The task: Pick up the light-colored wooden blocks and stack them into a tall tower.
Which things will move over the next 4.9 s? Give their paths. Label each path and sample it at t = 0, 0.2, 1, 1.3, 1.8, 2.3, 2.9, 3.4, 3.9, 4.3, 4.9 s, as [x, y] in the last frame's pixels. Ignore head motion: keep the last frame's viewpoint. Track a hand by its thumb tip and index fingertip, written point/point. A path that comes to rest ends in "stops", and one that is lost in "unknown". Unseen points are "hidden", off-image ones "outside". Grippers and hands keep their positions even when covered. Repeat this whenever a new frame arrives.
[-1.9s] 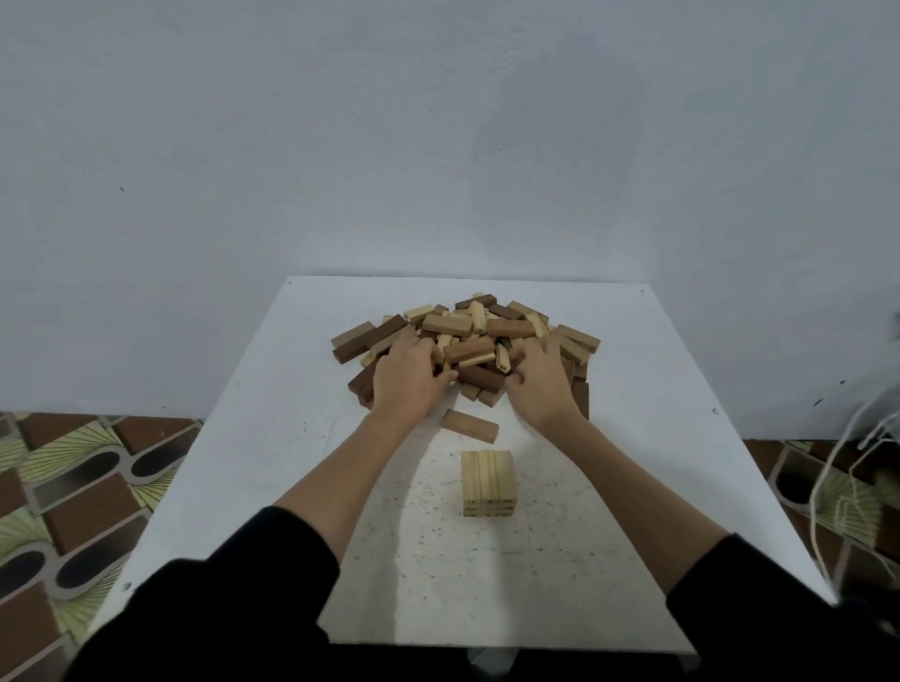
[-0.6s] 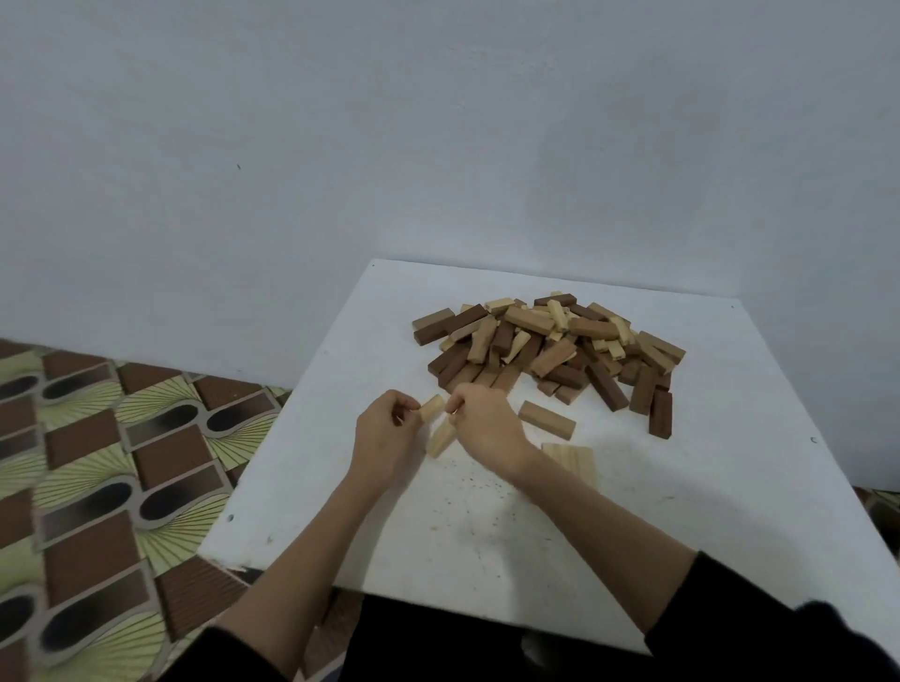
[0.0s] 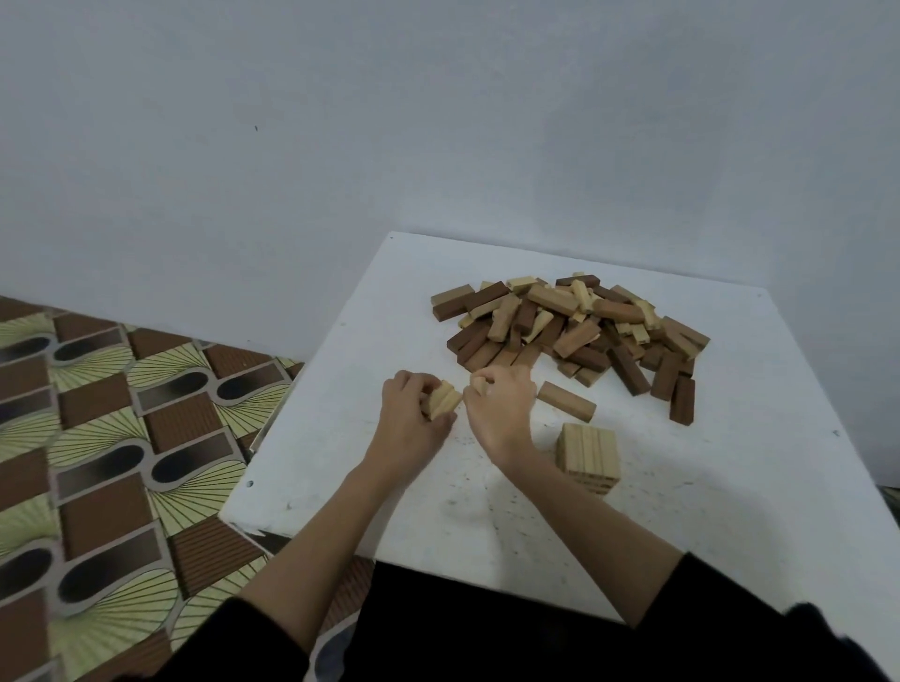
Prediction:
row of three light wooden blocks: [444, 401] [448, 398] [456, 404] [453, 400] [454, 400] [452, 399] [451, 399] [451, 399] [445, 397] [493, 379] [595, 440]
left hand: [454, 413]/[444, 388] [452, 405]/[438, 375] [459, 424]/[451, 357] [453, 420]/[443, 359] [452, 420]/[440, 357] [453, 416]/[439, 357] [452, 418]/[439, 358] [456, 417]/[440, 358] [457, 416]/[435, 354] [498, 400]/[488, 327] [599, 470]/[597, 383]
right hand: [475, 394]/[467, 396] [467, 394]/[475, 383] [502, 395]/[486, 375] [497, 401]/[481, 382] [490, 398]/[477, 384] [487, 401]/[480, 384] [484, 400]/[478, 382] [486, 401]/[474, 385] [477, 393]/[469, 371] [512, 391]/[498, 331] [606, 463]/[597, 389]

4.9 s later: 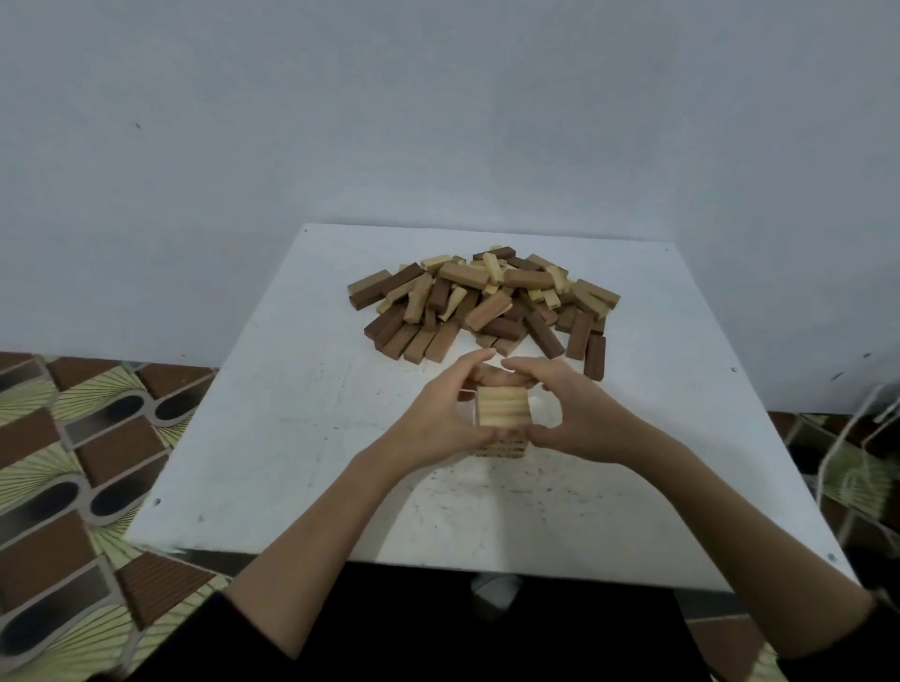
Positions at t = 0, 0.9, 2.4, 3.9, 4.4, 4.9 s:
left hand: [508, 435]/[500, 351] [506, 443]/[496, 355] [502, 451]/[470, 371] [500, 455]/[474, 378] [499, 451]/[470, 374] [490, 461]/[480, 382]
right hand: [513, 427]/[500, 356] [490, 443]/[487, 363] [490, 440]/[523, 371] [492, 446]/[526, 370] [495, 441]/[526, 372] [498, 453]/[536, 368]

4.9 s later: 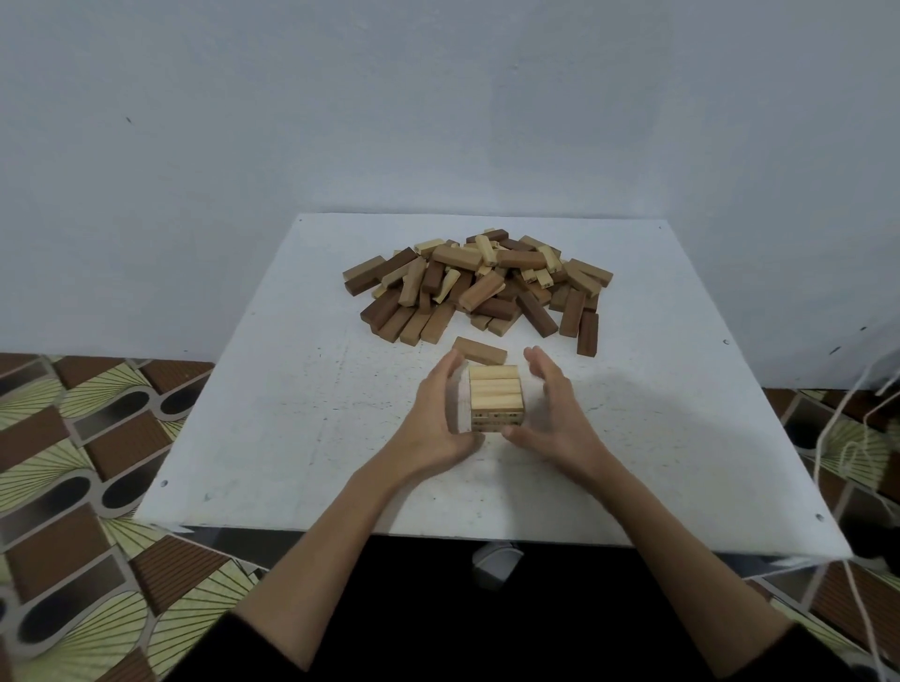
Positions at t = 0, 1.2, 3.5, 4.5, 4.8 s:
left hand: [486, 435]/[474, 359] [493, 419]/[486, 328] [464, 374]/[479, 343] [465, 369]/[470, 361] [444, 334]/[440, 314]
right hand: [493, 425]/[529, 344] [493, 420]/[490, 332] [498, 394]/[510, 361] [505, 411]/[520, 355] [526, 351]/[530, 305]

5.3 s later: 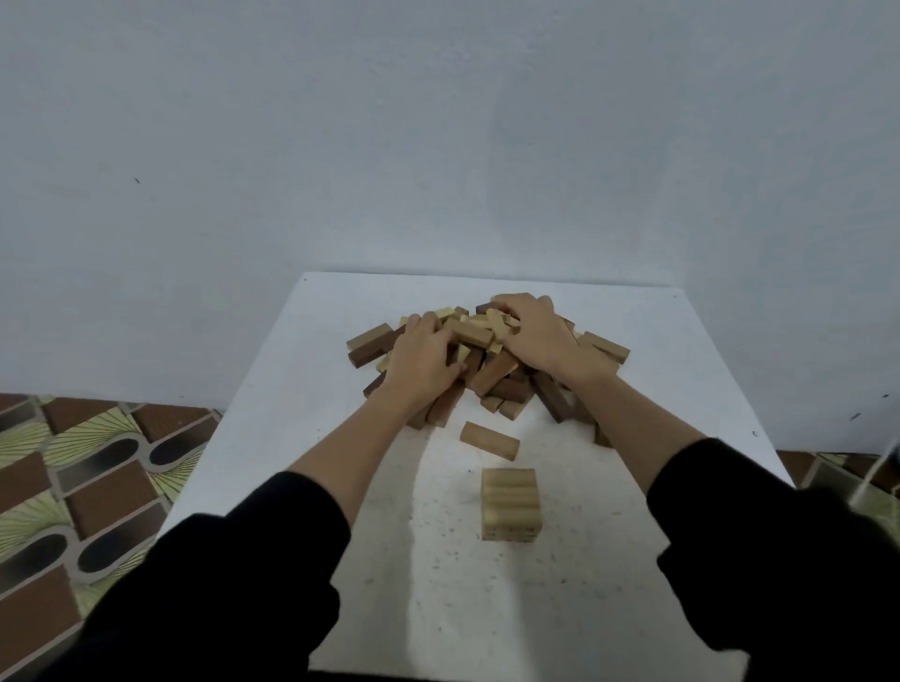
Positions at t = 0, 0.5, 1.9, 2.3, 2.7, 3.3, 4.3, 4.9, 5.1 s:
row of three light wooden blocks: hidden [547, 283] [413, 376] [367, 459] [372, 465] [371, 471] [366, 469] [514, 472] [517, 483]
left hand: [463, 359]/[452, 338] [464, 343]/[464, 339] [408, 377]/[402, 360] [361, 455]/[359, 439] [365, 455]/[351, 421] [370, 501]/[361, 427] [366, 501]/[353, 423] [512, 510]/[508, 409] [521, 519]/[517, 419]
right hand: [497, 316]/[487, 303] [532, 297]/[527, 274] [414, 393]/[418, 386] [382, 447]/[370, 433] [390, 443]/[390, 427] [367, 489]/[366, 431] [367, 481]/[353, 422] [505, 505]/[499, 424] [509, 516]/[505, 433]

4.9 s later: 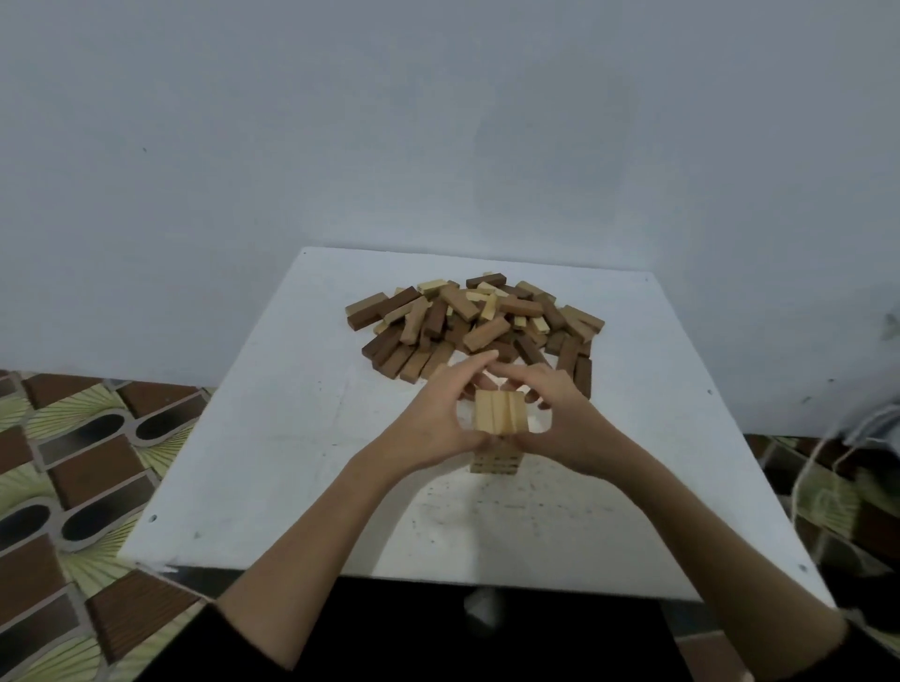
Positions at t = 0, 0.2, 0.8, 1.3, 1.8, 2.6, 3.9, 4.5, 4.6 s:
left hand: [498, 440]/[496, 354] [506, 447]/[505, 362] [504, 460]/[494, 366] [503, 455]/[494, 367] [511, 462]/[497, 411] [517, 472]/[471, 386] [456, 331]/[466, 325] [499, 306]/[486, 295] [502, 308]/[487, 293]
right hand: [493, 434]/[488, 366] [496, 446]/[494, 377] [498, 453]/[499, 379] [495, 451]/[495, 377] [485, 463]/[517, 387] [479, 465]/[517, 391] [557, 332]/[544, 326] [531, 320]/[534, 311] [529, 319]/[536, 305]

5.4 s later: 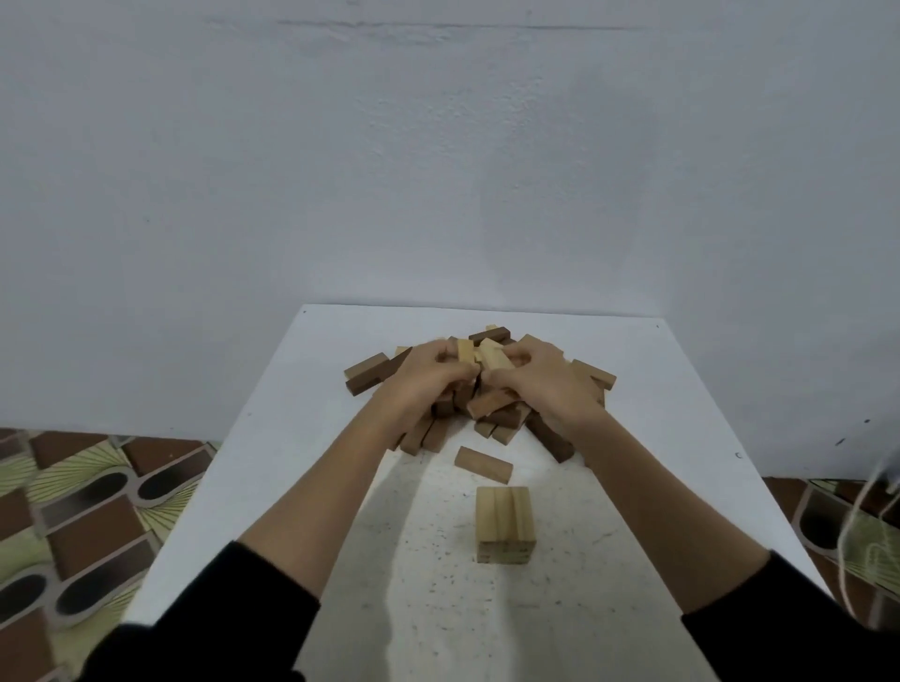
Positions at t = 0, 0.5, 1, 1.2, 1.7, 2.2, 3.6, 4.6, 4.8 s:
light wooden block: [465, 352] [353, 434] [354, 479] [345, 482] [355, 481] [369, 476] [351, 476] [365, 499] [362, 496]
light wooden block: [488, 357] [376, 437] [377, 503] [374, 503] [366, 492] [362, 491] [382, 482] [402, 468] [386, 476]
light wooden block: [501, 359] [398, 437] [392, 488] [392, 488] [379, 492] [372, 504] [358, 501] [362, 515] [362, 512]
left hand: [477, 368]/[475, 365] [370, 445]/[370, 450] [371, 491]/[355, 477] [369, 493]/[330, 459] [391, 510]/[347, 445] [371, 512]/[362, 437] [361, 506]/[339, 446] [367, 523]/[348, 446] [370, 520]/[346, 445]
right hand: [483, 374]/[494, 355] [371, 449]/[385, 430] [394, 489]/[392, 470] [390, 477]/[398, 468] [396, 508]/[390, 464] [407, 503]/[398, 455] [408, 490]/[393, 479] [412, 489]/[415, 456] [414, 499]/[401, 469]

